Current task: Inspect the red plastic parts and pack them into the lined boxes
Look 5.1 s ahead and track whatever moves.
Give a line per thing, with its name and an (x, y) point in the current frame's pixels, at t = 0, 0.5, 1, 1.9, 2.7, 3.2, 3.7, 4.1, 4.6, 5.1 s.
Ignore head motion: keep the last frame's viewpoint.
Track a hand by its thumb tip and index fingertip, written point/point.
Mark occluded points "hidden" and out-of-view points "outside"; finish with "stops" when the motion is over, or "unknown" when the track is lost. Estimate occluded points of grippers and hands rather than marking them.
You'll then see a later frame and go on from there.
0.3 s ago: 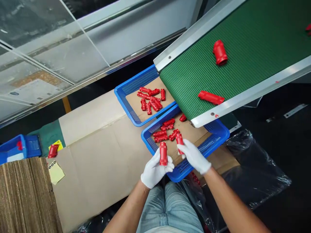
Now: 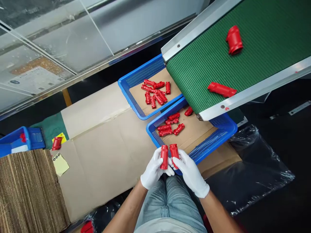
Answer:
red plastic part: (164, 157) (167, 162) (180, 166) (193, 174) (210, 194) (208, 157) (201, 161) (195, 161) stops
red plastic part: (174, 156) (177, 163) (194, 164) (207, 175) (218, 200) (207, 167) (201, 165) (196, 164) stops
left hand: (163, 157)/(166, 148) (168, 166)/(168, 151) (186, 171)/(176, 150) (210, 180)/(199, 174) (225, 202)/(212, 199) (212, 161)/(209, 156) (207, 160)/(202, 158) (202, 159)/(198, 157) (201, 160)/(199, 157) (203, 159)/(201, 156)
right hand: (172, 158)/(171, 155) (175, 165)/(173, 157) (190, 166)/(189, 165) (208, 177)/(207, 162) (218, 192)/(218, 196) (208, 161)/(208, 161) (203, 160)/(202, 161) (199, 159)/(198, 160) stops

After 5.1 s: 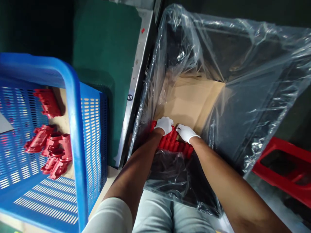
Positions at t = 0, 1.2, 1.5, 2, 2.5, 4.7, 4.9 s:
red plastic part: hidden (27, 139) (45, 136) outside outside (181, 136) (181, 136)
red plastic part: hidden (22, 168) (66, 158) outside outside (186, 136) (185, 137)
left hand: (174, 128)/(171, 125) (30, 153)/(29, 141) (59, 148)/(46, 138) outside outside/(1, 207) (186, 130)/(183, 127) (183, 132)/(181, 129)
right hand: (174, 130)/(175, 130) (28, 175)/(39, 169) (57, 148)/(72, 147) outside/(4, 204) outside/(14, 189) (184, 133)/(185, 131) (182, 134)/(183, 133)

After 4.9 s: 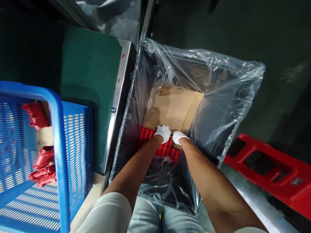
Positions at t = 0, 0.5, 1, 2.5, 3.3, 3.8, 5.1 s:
red plastic part: (45, 157) (45, 157) (45, 157) outside (116, 223) (107, 219) (176, 143)
red plastic part: (42, 173) (42, 173) (42, 173) outside (101, 221) (97, 215) (152, 145)
red plastic part: (47, 180) (47, 180) (47, 180) outside (88, 218) (83, 210) (142, 149)
right hand: (169, 139)/(170, 137) (170, 137)/(172, 136) (125, 137)/(131, 129) unknown

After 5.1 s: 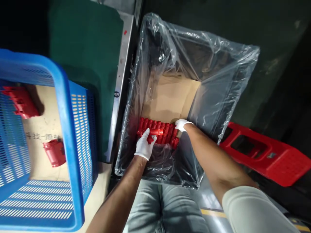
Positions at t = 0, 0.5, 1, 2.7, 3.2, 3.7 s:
red plastic part: (155, 132) (156, 131) (153, 131) (177, 132) hidden hidden
red plastic part: (145, 136) (145, 136) (140, 146) (149, 153) (150, 148) (148, 143)
left hand: (151, 130)/(149, 129) (149, 129)/(148, 129) (147, 133)/(146, 135) (145, 143)/(155, 141) (146, 145)/(153, 144) (157, 147)/(149, 134)
right hand: (174, 129)/(175, 127) (172, 129)/(173, 128) (162, 123)/(161, 123) (171, 126)/(174, 125) (166, 119)/(168, 120) (151, 139)/(152, 135)

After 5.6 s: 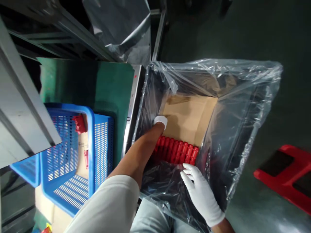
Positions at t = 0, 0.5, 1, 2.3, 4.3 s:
red plastic part: (86, 159) (86, 159) (85, 161) (96, 216) hidden
red plastic part: (80, 124) hidden hidden (130, 206) (186, 169)
right hand: (184, 174)/(184, 167) (135, 157)/(140, 150) (73, 141)/(74, 137) (106, 211)/(118, 202) (184, 169)/(186, 166)

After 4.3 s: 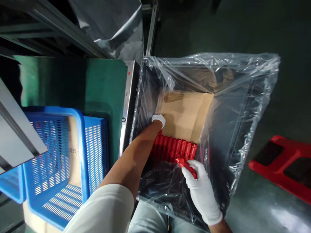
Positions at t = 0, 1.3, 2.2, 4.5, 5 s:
red plastic part: (187, 168) (164, 161) (163, 138) hidden hidden
left hand: (165, 126)/(162, 123) (168, 169)/(171, 165) (159, 175)/(154, 158) outside (11, 159)/(16, 159)
right hand: (184, 168)/(186, 164) (172, 150)/(169, 153) (163, 130)/(166, 136) unknown

